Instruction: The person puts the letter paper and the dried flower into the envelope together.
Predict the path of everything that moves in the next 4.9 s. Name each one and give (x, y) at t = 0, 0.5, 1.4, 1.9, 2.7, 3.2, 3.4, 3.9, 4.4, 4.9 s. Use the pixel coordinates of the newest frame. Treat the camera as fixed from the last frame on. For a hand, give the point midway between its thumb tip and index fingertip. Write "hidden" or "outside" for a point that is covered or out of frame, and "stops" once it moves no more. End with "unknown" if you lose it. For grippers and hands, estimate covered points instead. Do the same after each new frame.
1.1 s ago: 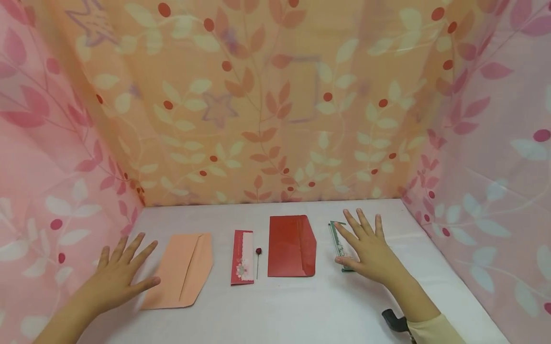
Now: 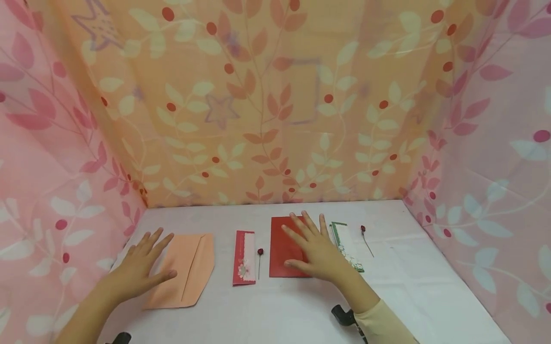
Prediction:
left hand: (170, 254) (175, 255) (185, 260) (187, 262) (187, 263) (189, 266) (191, 267) (190, 270) (191, 280) (189, 283)
right hand: (283, 247) (272, 248) (239, 256) (217, 262) (201, 267) (197, 268) (197, 269) (199, 272) (205, 272) (206, 272)

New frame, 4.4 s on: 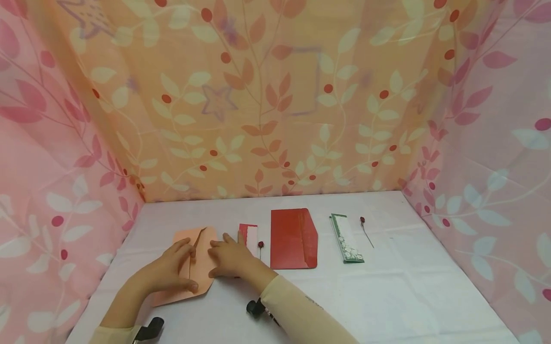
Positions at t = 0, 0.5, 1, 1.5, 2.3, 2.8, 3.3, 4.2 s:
folded pink floral letter paper: (249, 242) (249, 242) (249, 242) (249, 242) (249, 242) (249, 242) (237, 255) (233, 254)
right hand: (206, 265) (207, 265) (205, 258) (223, 242) (248, 232) (251, 255) (252, 263) (247, 265)

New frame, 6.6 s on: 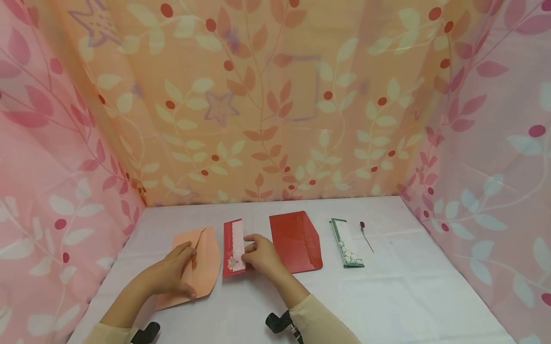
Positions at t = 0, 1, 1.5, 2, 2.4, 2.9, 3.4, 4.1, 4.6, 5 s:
folded pink floral letter paper: (234, 247) (212, 255) (208, 259) (206, 259) (203, 260) (201, 260) (201, 261) (198, 261) (196, 262) (194, 263)
right hand: (240, 250) (219, 256) (214, 262) (212, 262) (207, 261) (205, 261) (205, 260) (199, 256) (196, 257) (194, 258)

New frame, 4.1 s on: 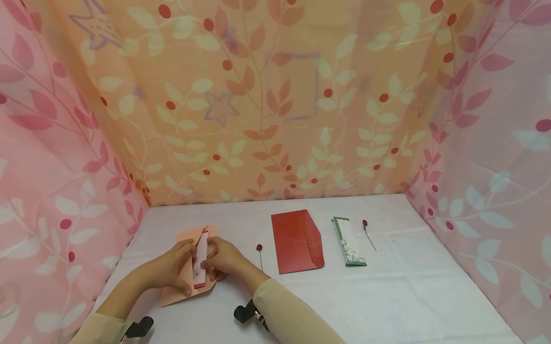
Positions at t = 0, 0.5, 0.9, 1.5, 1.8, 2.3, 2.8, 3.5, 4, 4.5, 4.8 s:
peach envelope: (189, 265) (190, 265) (189, 265) (191, 264) (192, 264) (200, 263) stops
right hand: (201, 255) (198, 256) (197, 256) (195, 259) (196, 258) (208, 255) (218, 259) (247, 255) (258, 265) stops

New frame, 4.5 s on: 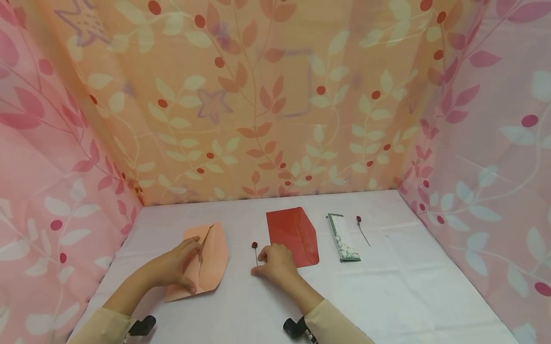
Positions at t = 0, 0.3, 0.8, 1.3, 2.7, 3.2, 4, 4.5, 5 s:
dried red rose: (256, 253) (256, 252) (250, 252) (250, 252) (236, 237) (232, 237) (215, 243) (210, 244) (203, 248)
right hand: (254, 268) (255, 265) (262, 265) (256, 261) (239, 250) (228, 250) (211, 252) (205, 253) (201, 258)

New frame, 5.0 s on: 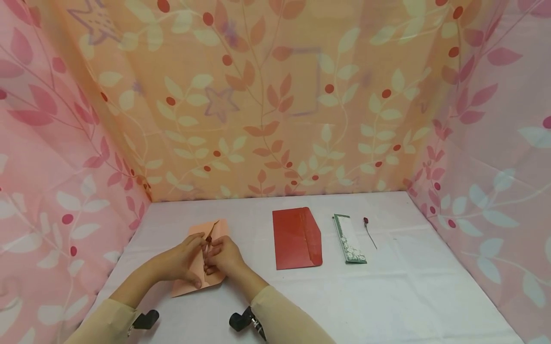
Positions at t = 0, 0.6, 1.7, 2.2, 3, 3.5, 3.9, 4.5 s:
left hand: (201, 267) (201, 268) (200, 268) (202, 269) (206, 270) (208, 261) (222, 256) (255, 256)
right hand: (206, 255) (204, 257) (198, 259) (213, 255) (230, 255) (244, 257) (260, 260) (276, 258)

